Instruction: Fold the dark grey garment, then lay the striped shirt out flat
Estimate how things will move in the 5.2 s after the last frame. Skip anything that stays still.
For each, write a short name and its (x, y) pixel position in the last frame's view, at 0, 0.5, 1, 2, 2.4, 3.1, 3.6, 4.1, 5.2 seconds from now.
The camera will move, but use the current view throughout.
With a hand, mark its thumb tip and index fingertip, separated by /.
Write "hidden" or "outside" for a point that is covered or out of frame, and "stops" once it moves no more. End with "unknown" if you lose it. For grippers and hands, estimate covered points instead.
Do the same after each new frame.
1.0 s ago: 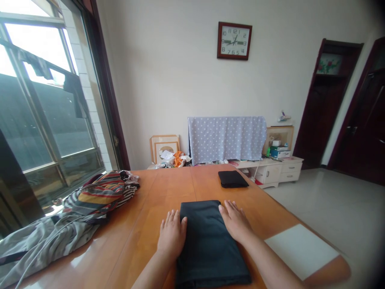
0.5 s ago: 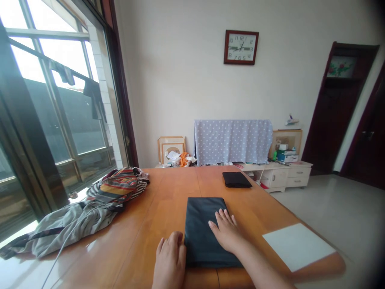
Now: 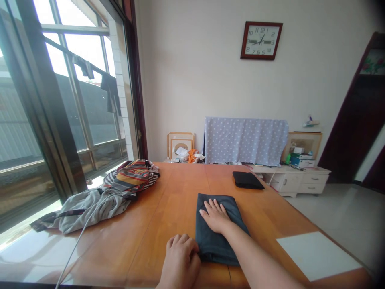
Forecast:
dark grey garment: (220, 228) (220, 228) (220, 227) (222, 219) (221, 219) (223, 222) stops
left hand: (191, 257)/(198, 257) (204, 263)/(211, 249) (210, 263)/(210, 248) (251, 247)/(249, 228) (252, 251)/(251, 236) (226, 230)/(230, 228) (208, 218)/(211, 216) (200, 213)/(196, 213) (204, 248)/(213, 238)
right hand: (202, 210)/(205, 202) (202, 210)/(205, 202) (225, 216)/(228, 208) (235, 195)/(237, 203) (237, 194)/(236, 197) (223, 210)/(221, 202) (244, 212)/(239, 207) (253, 222)/(248, 220) (250, 266)/(240, 239)

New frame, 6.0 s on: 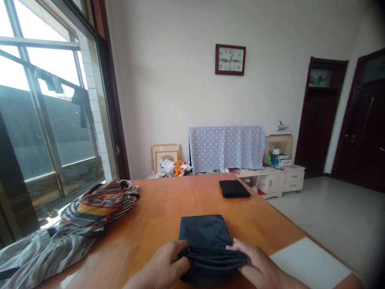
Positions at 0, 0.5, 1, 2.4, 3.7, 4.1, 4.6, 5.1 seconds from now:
dark grey garment: (209, 249) (205, 233) (205, 229) (205, 231) (201, 232) stops
left hand: (187, 263)/(189, 264) (186, 217)/(192, 228) (186, 215)/(187, 219) (203, 227)/(198, 216) (173, 212)/(174, 216) (185, 216)/(184, 221) (189, 233)/(191, 226) (184, 223)/(177, 222)
right hand: (245, 267)/(232, 260) (224, 214)/(218, 225) (221, 214)/(220, 216) (206, 225)/(207, 214) (206, 226)/(207, 214) stops

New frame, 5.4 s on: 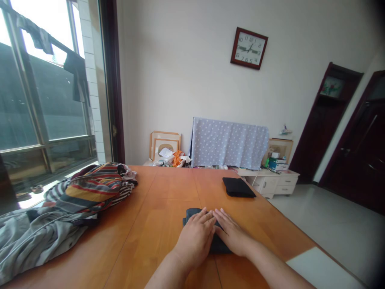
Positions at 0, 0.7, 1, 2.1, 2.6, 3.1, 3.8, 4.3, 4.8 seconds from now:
dark grey garment: (212, 231) (215, 229) (214, 229) (219, 219) (205, 223) (221, 239) (225, 241) (224, 243) (222, 244)
left hand: (213, 230)/(219, 221) (211, 235)/(207, 220) (215, 237)/(207, 219) (206, 221)/(208, 208) (200, 215)/(199, 215) (195, 209)/(192, 213) (208, 225)/(201, 229) (218, 229)/(221, 221) (221, 233)/(214, 219)
right hand: (214, 227)/(213, 213) (230, 213)/(229, 204) (225, 224)/(224, 213) (246, 204)/(239, 195) (219, 219)/(210, 216) (238, 230)/(227, 222) (243, 230)/(243, 219) (236, 235)/(233, 218) (229, 240)/(233, 223)

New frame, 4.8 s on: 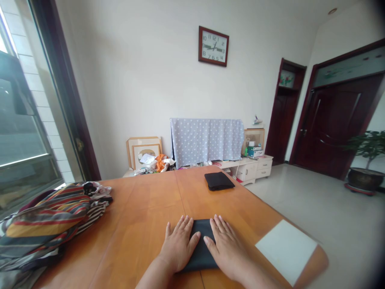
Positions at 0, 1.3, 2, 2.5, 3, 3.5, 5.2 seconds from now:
dark grey garment: (202, 244) (207, 242) (205, 243) (206, 244) (204, 243) (212, 213) (220, 176)
left hand: (199, 234)/(194, 221) (208, 239)/(202, 226) (199, 255)/(187, 234) (185, 240)/(177, 252) (193, 245)/(186, 241) (200, 212)/(196, 207) (207, 171)/(201, 171)
right hand: (207, 238)/(212, 220) (210, 238)/(213, 220) (222, 254)/(223, 230) (227, 242)/(238, 253) (228, 246)/(232, 248) (232, 212)/(238, 212) (235, 171)/(234, 170)

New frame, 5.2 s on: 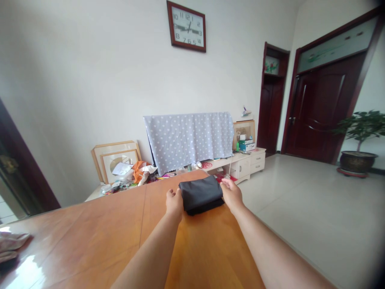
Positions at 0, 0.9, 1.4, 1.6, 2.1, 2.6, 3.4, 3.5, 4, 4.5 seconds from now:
left hand: (181, 188)/(175, 188) (200, 193)/(199, 190) (182, 194)/(184, 201) (191, 195)/(188, 198) (190, 196)/(187, 198) (201, 197)/(197, 187) (169, 219)/(167, 213) (163, 227)/(162, 221) (128, 277)/(131, 265) outside
right hand: (221, 183)/(221, 180) (211, 192)/(210, 187) (224, 186)/(220, 191) (221, 189)/(219, 187) (220, 189)/(219, 188) (211, 191)/(210, 185) (220, 187)/(222, 182) (221, 188)/(223, 182) (215, 194)/(220, 183) (174, 269)/(175, 240)

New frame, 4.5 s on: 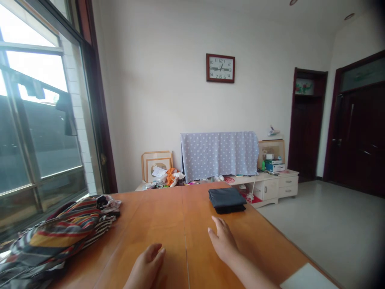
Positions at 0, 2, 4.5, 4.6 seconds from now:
multicolour striped shirt: (60, 227) (68, 228) (167, 250) (167, 250)
left hand: (165, 249)/(164, 247) (80, 239)/(73, 231) (113, 250)/(104, 244) (121, 250)/(116, 245)
right hand: (213, 230)/(212, 217) (165, 263)/(168, 275) (198, 234)/(199, 236) (201, 232)/(203, 234)

